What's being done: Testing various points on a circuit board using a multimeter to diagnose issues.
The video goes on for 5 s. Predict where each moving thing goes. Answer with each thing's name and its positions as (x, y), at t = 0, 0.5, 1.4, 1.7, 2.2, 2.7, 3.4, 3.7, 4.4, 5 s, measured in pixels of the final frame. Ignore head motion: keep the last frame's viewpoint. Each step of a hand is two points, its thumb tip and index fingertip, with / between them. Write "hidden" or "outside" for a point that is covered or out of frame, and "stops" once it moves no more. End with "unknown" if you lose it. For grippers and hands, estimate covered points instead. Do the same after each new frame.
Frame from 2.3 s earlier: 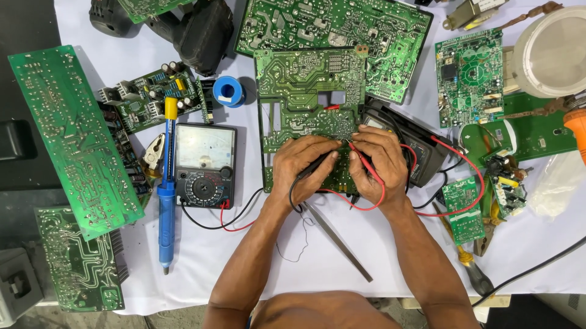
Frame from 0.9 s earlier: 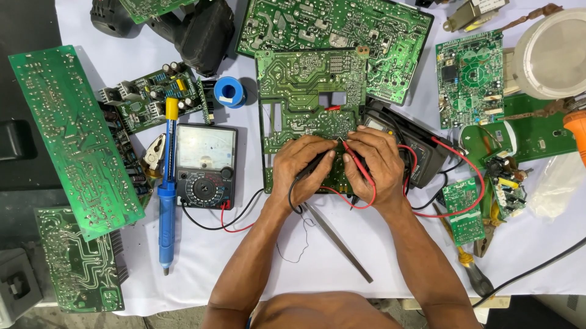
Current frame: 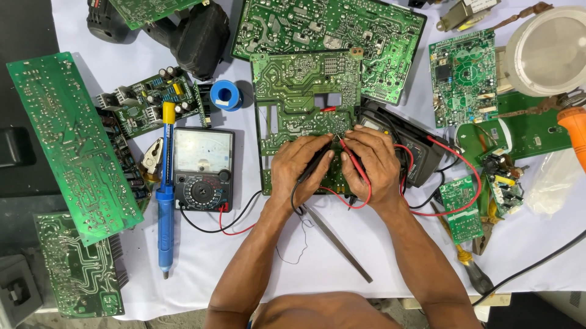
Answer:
left hand: (332, 149)/(333, 137) (333, 150)/(333, 141) (335, 147)/(331, 137) (333, 145)/(331, 135) (328, 143)/(328, 134) (331, 143)/(330, 133) (336, 142)/(334, 131) stops
right hand: (343, 151)/(343, 141) (345, 149)/(345, 141) (343, 148)/(344, 139) (344, 150)/(345, 140) (344, 148)/(346, 136) stops

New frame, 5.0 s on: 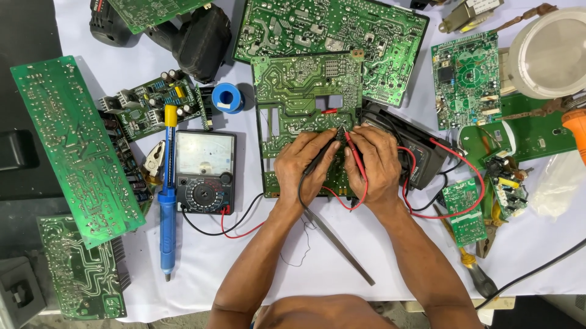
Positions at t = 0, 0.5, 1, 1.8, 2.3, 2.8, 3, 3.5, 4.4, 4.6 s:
red multimeter probe: (356, 155) (363, 158) (364, 156) (368, 162) (364, 165) (371, 162) (372, 163) stops
left hand: (339, 141)/(336, 130) (341, 143)/(337, 132) (342, 146)/(340, 135) (344, 149)/(342, 141) (344, 153)/(342, 145) stops
right hand: (347, 146)/(349, 134) (353, 146)/(355, 135) (355, 145)/(358, 134) (360, 150)/(360, 143) (354, 152)/(356, 147) (357, 149)/(359, 143) (357, 150)/(359, 146) (358, 151)/(358, 147) stops

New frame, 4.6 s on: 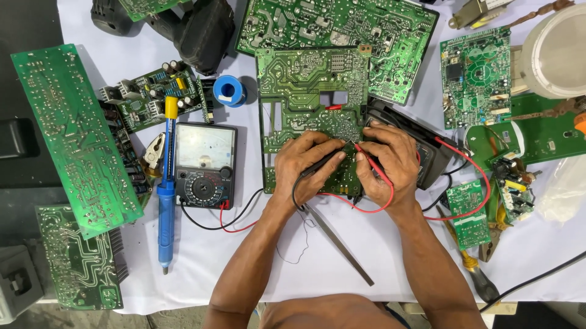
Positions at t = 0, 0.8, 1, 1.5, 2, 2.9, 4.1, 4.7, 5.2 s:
red multimeter probe: (375, 164) (373, 165) (375, 164) (375, 163) (373, 163) (368, 161) (366, 160) stops
right hand: (358, 151)/(358, 147) (358, 150)/(359, 146) (360, 151)/(361, 148) (359, 150)/(360, 146) (357, 150)/(357, 146) (355, 150)/(355, 142) (353, 149)/(355, 140) (353, 151)/(353, 140) (351, 149)/(352, 136)

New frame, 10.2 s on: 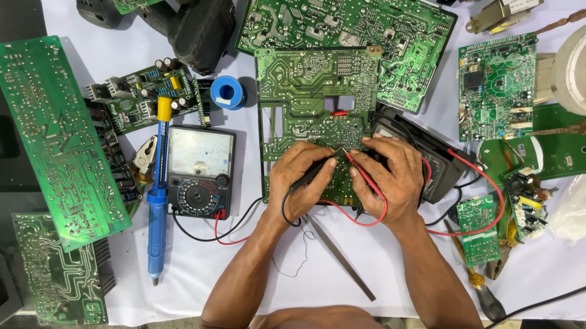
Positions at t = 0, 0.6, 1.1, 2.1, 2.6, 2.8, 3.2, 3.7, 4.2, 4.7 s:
red multimeter probe: (363, 175) (363, 174) (362, 172) (366, 178) (366, 182) (364, 182) (364, 184) (364, 184) stops
left hand: (332, 157)/(332, 153) (332, 157)/(332, 153) (330, 157)/(330, 153) (332, 164)/(332, 158) (334, 166)/(334, 160) (335, 166)/(333, 160) (335, 167)/(333, 161) (336, 169)/(334, 162) stops

